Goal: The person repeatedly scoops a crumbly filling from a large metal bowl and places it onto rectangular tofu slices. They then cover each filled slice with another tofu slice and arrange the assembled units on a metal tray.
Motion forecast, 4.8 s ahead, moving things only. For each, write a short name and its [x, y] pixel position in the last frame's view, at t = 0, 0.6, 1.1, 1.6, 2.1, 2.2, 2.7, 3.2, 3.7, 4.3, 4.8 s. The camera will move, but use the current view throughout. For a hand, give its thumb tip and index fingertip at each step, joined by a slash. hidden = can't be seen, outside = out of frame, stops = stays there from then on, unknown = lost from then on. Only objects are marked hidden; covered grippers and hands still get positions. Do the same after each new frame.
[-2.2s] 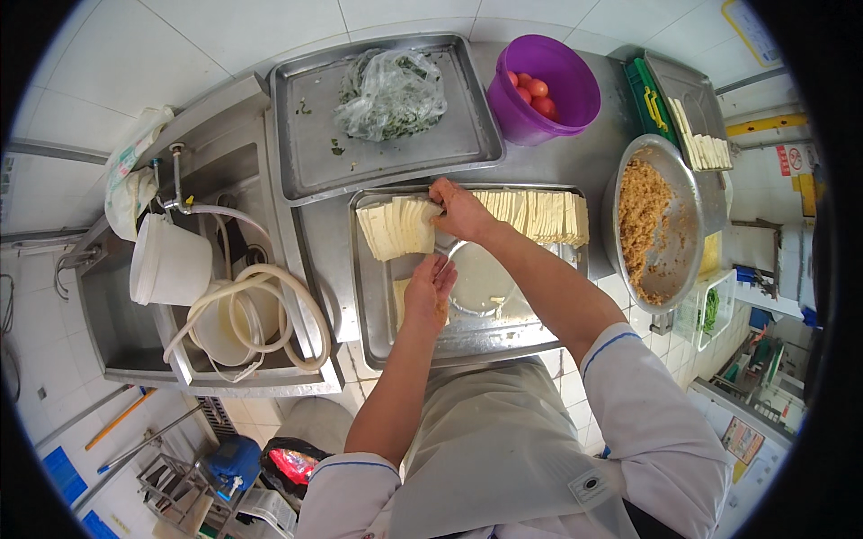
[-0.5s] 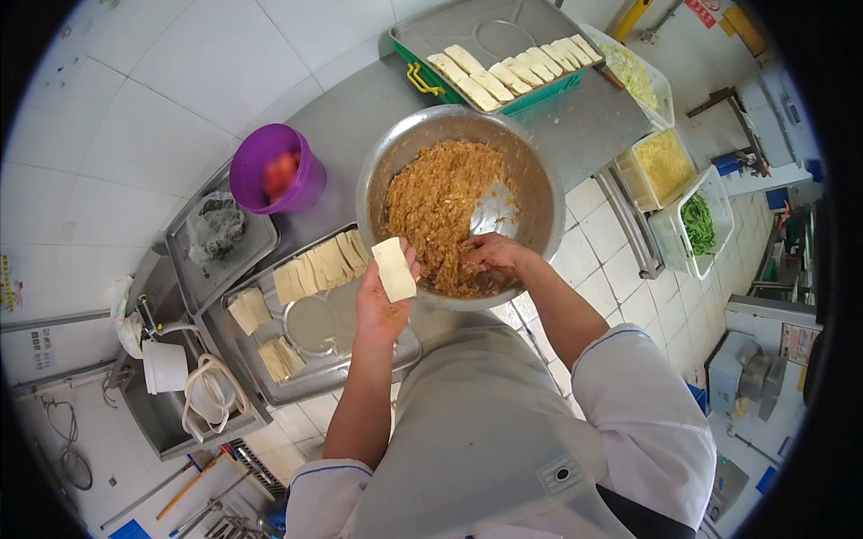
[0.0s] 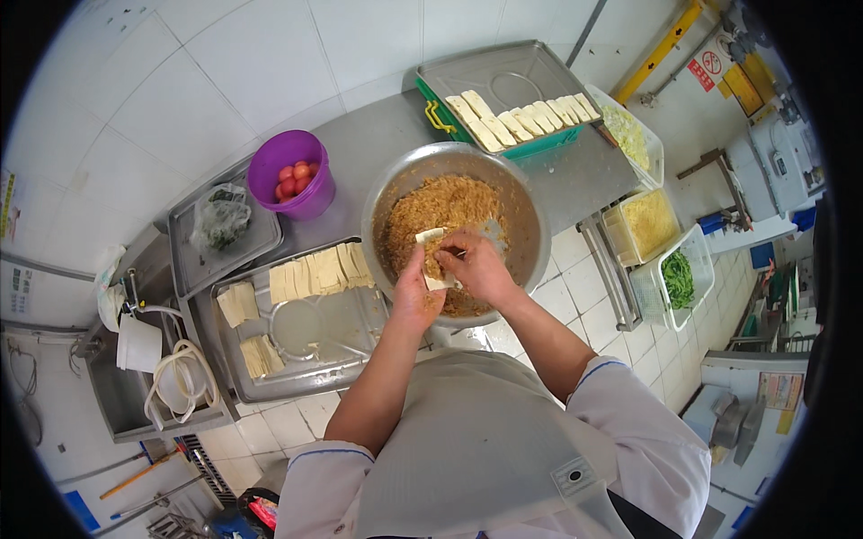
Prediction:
rectangular tofu slice: [431, 259] [430, 262] [421, 251] [421, 240] [418, 243] [421, 244] [416, 239] [419, 245] [405, 250] [315, 330] [250, 368]
portion of crumbly brown filling: [434, 257] [434, 253] [426, 240] [423, 244] [424, 243] [426, 244] [417, 244] [416, 245] [402, 250] [314, 331] [250, 368]
left hand: [415, 246]/[436, 235] [431, 262]/[433, 239] [397, 243]/[429, 229] [406, 237]/[428, 224] [369, 241]/[419, 218] [366, 243]/[420, 219] [393, 238]/[421, 222] [396, 240]/[413, 223] [386, 244]/[398, 226] [300, 326]/[305, 310] [240, 366]/[243, 352]
right hand: [443, 254]/[444, 250] [439, 255]/[443, 241] [427, 291]/[429, 246] [433, 281]/[430, 237] [428, 274]/[449, 216] [422, 273]/[448, 215] [427, 279]/[428, 239] [434, 275]/[437, 236] [455, 274]/[447, 260] [335, 299]/[325, 281] [270, 288]/[260, 270]

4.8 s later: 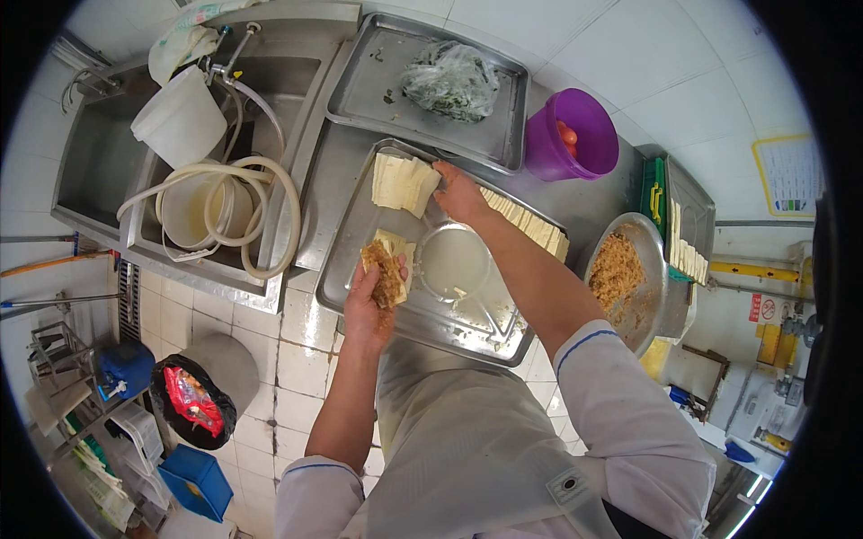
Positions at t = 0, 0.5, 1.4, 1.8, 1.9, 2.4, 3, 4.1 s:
rectangular tofu slice: [383, 274] [391, 262] [391, 227] [456, 223] hidden hidden hidden hidden
rectangular tofu slice: [430, 190] [431, 193] [446, 208] [468, 241] [485, 242] [596, 285] [673, 319] [671, 221]
portion of crumbly brown filling: [383, 274] [389, 262] [391, 227] [457, 219] hidden hidden hidden hidden
left hand: [373, 265]/[379, 245] [382, 253]/[390, 236] [369, 210]/[396, 208] [439, 210]/[462, 209] [457, 216]/[477, 212] [596, 289]/[592, 257] [668, 315]/[664, 305] [671, 225]/[652, 215]
right hand: [437, 193]/[437, 165] [435, 198]/[436, 187] [451, 221]/[446, 211] [475, 246]/[464, 232] [489, 237]/[479, 219] [606, 266]/[598, 240] [678, 312]/[667, 302] [665, 210]/[656, 202]

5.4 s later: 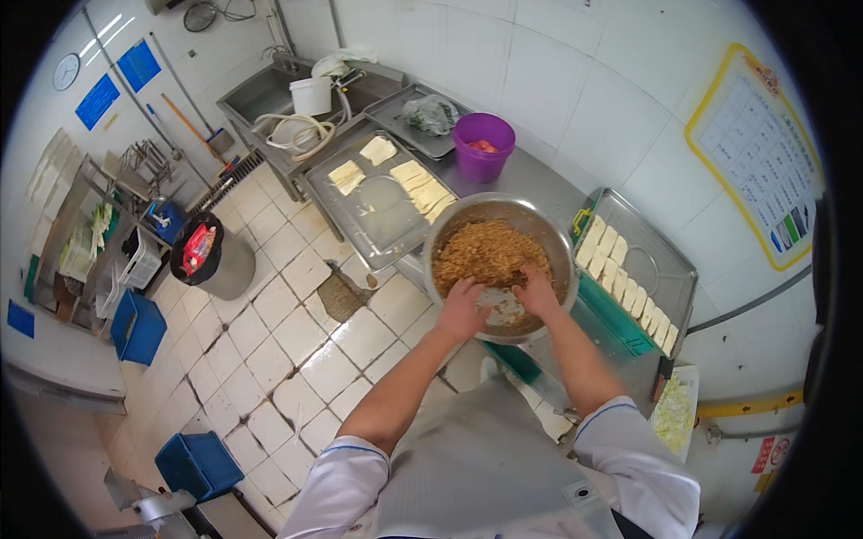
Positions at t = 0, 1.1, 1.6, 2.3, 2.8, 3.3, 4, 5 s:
rectangular tofu slice: hidden [387, 166] [386, 168] [378, 170] [395, 224] [453, 257] [497, 250] [489, 232]
portion of crumbly brown filling: hidden hidden hidden hidden hidden [490, 310] [506, 239] [497, 227]
left hand: [487, 306]/[479, 286] [375, 202]/[378, 209] [377, 172]/[386, 180] [369, 169]/[387, 170] [393, 209]/[408, 215] [453, 241]/[465, 252] [502, 245]/[509, 240] [475, 211]/[501, 224]
right hand: [513, 287]/[521, 270] [398, 167]/[392, 156] [398, 167]/[395, 162] [378, 175]/[380, 169] [540, 294]/[542, 296] [484, 308]/[492, 310] [502, 252]/[511, 243] [455, 259]/[481, 235]

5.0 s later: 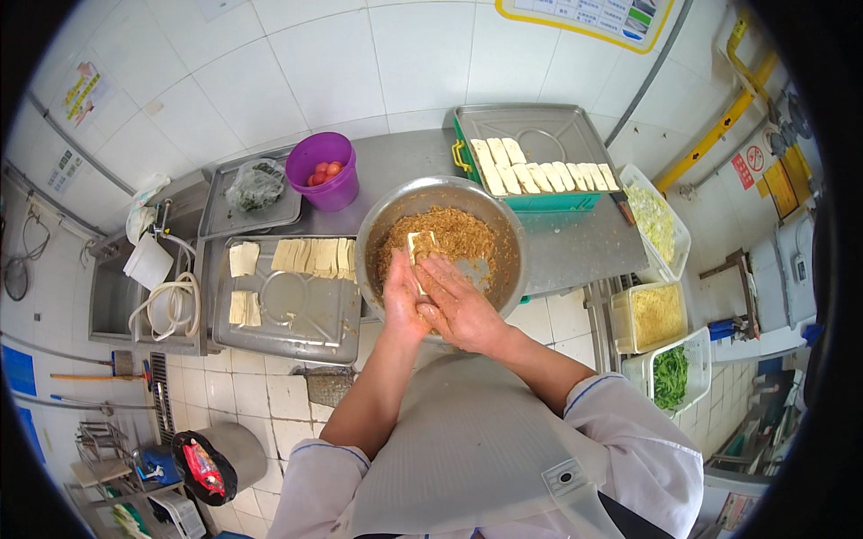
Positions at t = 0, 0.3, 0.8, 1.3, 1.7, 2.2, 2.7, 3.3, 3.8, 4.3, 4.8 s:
rectangular tofu slice: [422, 256] [422, 250] [393, 259] [364, 286] [371, 283] [402, 274] [418, 279] [356, 331] [278, 366] [268, 345] [268, 336]
portion of crumbly brown filling: [426, 247] [425, 246] [393, 259] [364, 286] [371, 283] [403, 272] [419, 279] [356, 331] [279, 366] [269, 345] [268, 335]
left hand: [393, 250]/[424, 238] [395, 245]/[425, 232] [369, 252]/[391, 235] [337, 281]/[357, 261] [344, 279]/[365, 260] [386, 267]/[400, 251] [406, 270]/[412, 254] [333, 324]/[354, 303] [258, 366]/[268, 346] [252, 346]/[265, 331] [251, 337]/[265, 322]
right hand: [422, 310]/[422, 269] [426, 322]/[423, 278] [450, 296]/[448, 289] [419, 322]/[424, 319] [422, 312]/[424, 312] [415, 285]/[414, 278] [424, 282]/[427, 274] [455, 255]/[455, 249] [294, 270]/[286, 259] [271, 265]/[257, 254] [271, 273]/[267, 267]

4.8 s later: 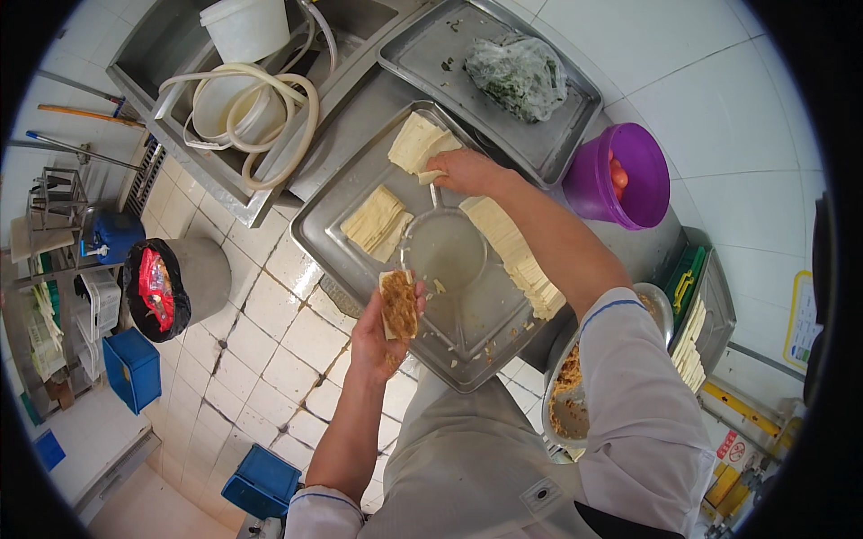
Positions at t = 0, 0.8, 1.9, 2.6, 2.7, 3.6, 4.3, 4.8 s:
rectangular tofu slice: [433, 172] [485, 430] [708, 372] [711, 337] [713, 337] [704, 327] hidden hidden
left hand: [372, 290]/[400, 272] [442, 365]/[464, 328] [686, 358]/[683, 353] [691, 342]/[685, 333] [691, 347]/[693, 334] [665, 368]/[674, 352] [484, 433]/[474, 419] [437, 357]/[428, 337]
right hand: [436, 186]/[435, 171] [473, 373]/[473, 344] [695, 345]/[689, 337] [688, 315]/[690, 301] [689, 316]/[691, 301] [672, 321]/[684, 310] [605, 342]/[616, 307] [470, 212]/[463, 174]

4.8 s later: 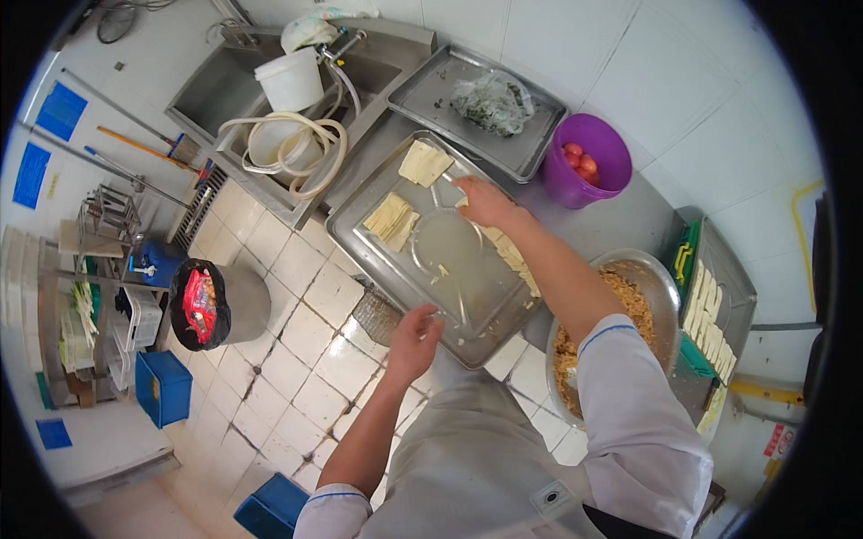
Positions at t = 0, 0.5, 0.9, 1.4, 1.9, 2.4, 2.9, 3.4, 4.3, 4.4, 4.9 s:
rectangular tofu slice: hidden [441, 181] [430, 189] [444, 252] [522, 325] [583, 344] [604, 341] [586, 329] [609, 328] [611, 328] [621, 325]
portion of crumbly brown filling: hidden hidden hidden hidden [571, 350] [607, 357] [605, 337] [587, 326] [613, 330] [618, 327] [631, 328]
left hand: [441, 325]/[434, 310] [439, 231]/[452, 237] [408, 203]/[427, 198] [433, 234]/[455, 228] [521, 303]/[540, 305] [587, 323]/[596, 327] [614, 335]/[618, 320] [589, 303]/[599, 306] [612, 321]/[619, 311] [615, 328]/[621, 309] [624, 330]/[630, 307]
right hand: [464, 210]/[456, 182] [454, 174]/[447, 163] [446, 198]/[443, 191] [546, 298]/[551, 291] [575, 346]/[574, 341] [613, 367]/[610, 352] [618, 350]/[618, 343] [556, 349]/[559, 342] [617, 348]/[619, 336] [618, 352]/[625, 338] [622, 368]/[635, 352]

